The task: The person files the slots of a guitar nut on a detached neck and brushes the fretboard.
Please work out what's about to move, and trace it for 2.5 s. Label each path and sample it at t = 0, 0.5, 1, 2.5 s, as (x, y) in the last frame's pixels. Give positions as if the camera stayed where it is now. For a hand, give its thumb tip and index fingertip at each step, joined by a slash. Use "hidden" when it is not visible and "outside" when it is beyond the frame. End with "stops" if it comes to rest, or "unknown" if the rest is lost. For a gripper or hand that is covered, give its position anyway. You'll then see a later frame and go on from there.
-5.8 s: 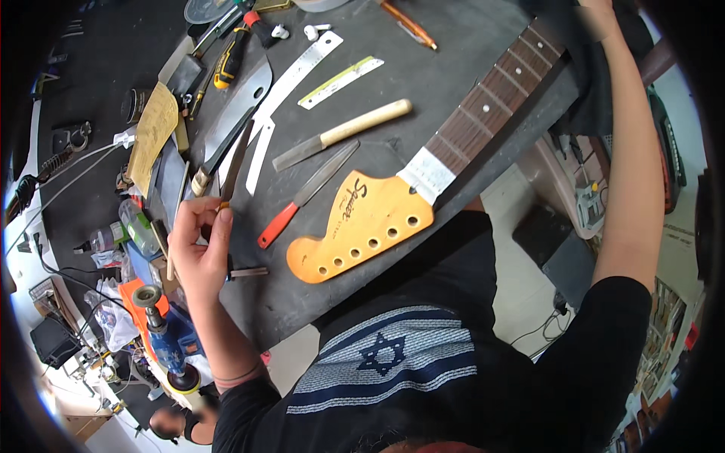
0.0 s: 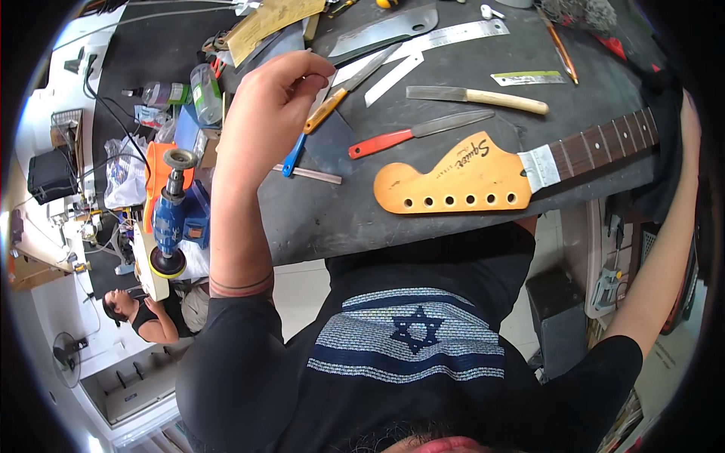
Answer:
left hand: (315, 75)/(320, 67) (255, 97)/(268, 84) (337, 104)/(329, 91) (322, 96)/(355, 93)

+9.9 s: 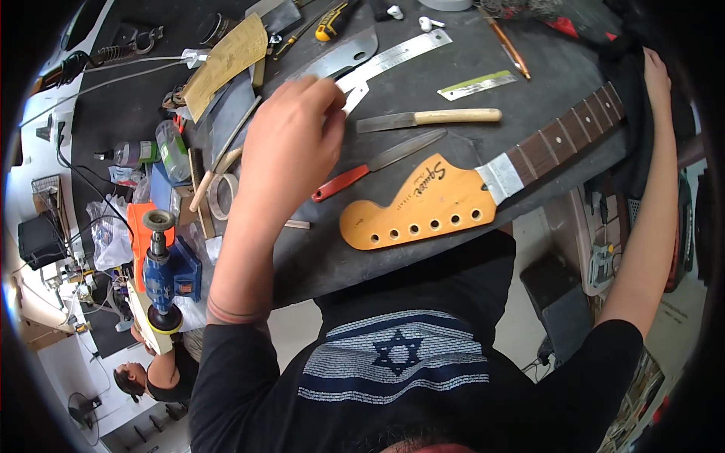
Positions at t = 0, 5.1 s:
thin metal blade with yellow-green edge: (477, 85) (518, 159)
left hand: (339, 111)/(336, 102) (480, 187)/(501, 184)

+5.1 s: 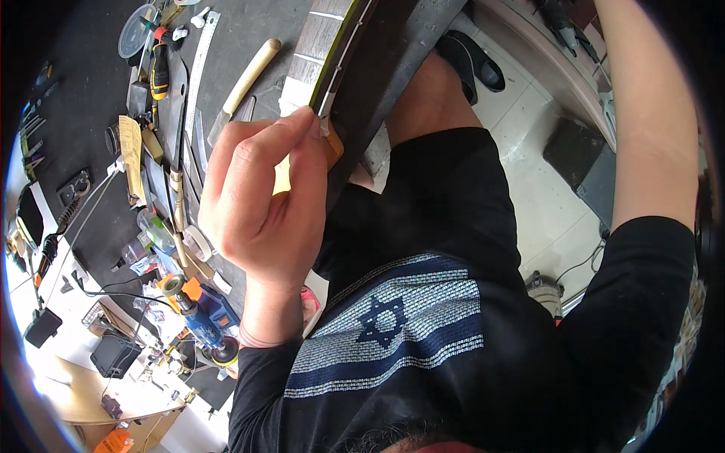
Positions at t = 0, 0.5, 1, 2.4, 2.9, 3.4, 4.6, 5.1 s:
yellow-handled nut file: hidden (198, 196) (198, 196) (198, 196) (194, 240) (206, 202) (208, 189) (221, 197)
blue-handled nut file: hidden (186, 226) hidden (192, 212) (191, 239) (193, 203) (203, 188) (217, 194)
small saw with pale wooden handle: (239, 91) (239, 91) (239, 91) (230, 23) outside (479, 20) (508, 103) (520, 109)
thin metal blade with yellow-green edge: (335, 57) (151, 171) (204, 141) stops
left hand: (302, 127)/(301, 113) (160, 204)/(155, 196) (149, 273)/(130, 270) (224, 198)/(213, 203) (211, 243)/(203, 236) (212, 209)/(206, 196) (222, 186)/(210, 176) (244, 187)/(230, 179)

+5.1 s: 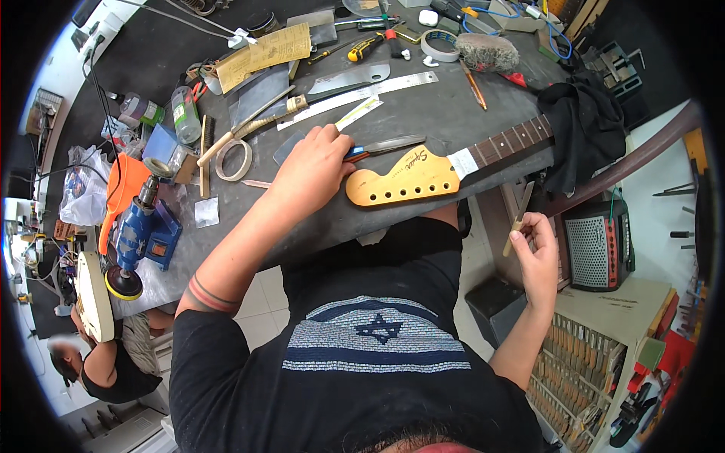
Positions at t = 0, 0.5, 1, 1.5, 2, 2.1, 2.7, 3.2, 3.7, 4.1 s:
yellow-handled nut file: (365, 153) (367, 146) outside hidden hidden hidden hidden hidden hidden hidden
blue-handled nut file: (364, 148) (364, 142) outside hidden hidden hidden hidden hidden hidden hidden
red-handled nut file: (372, 153) (372, 149) outside hidden hidden hidden hidden hidden hidden hidden
small saw with pale wooden handle: (518, 222) (521, 225) (553, 145) (575, 132) (588, 157) (588, 155) (547, 93) (544, 24) hidden hidden
left hand: (349, 162)/(346, 149) (339, 150)/(338, 142) (377, 13)/(387, 16) unknown
right hand: (512, 232)/(518, 222) (514, 236)/(521, 228) (549, 159)/(551, 146) (575, 142)/(573, 134) (591, 166)/(585, 160) (592, 163)/(586, 158) (549, 93)/(543, 94) (541, 19)/(537, 23) (577, 68)/(554, 80) (506, 257)/(503, 259)

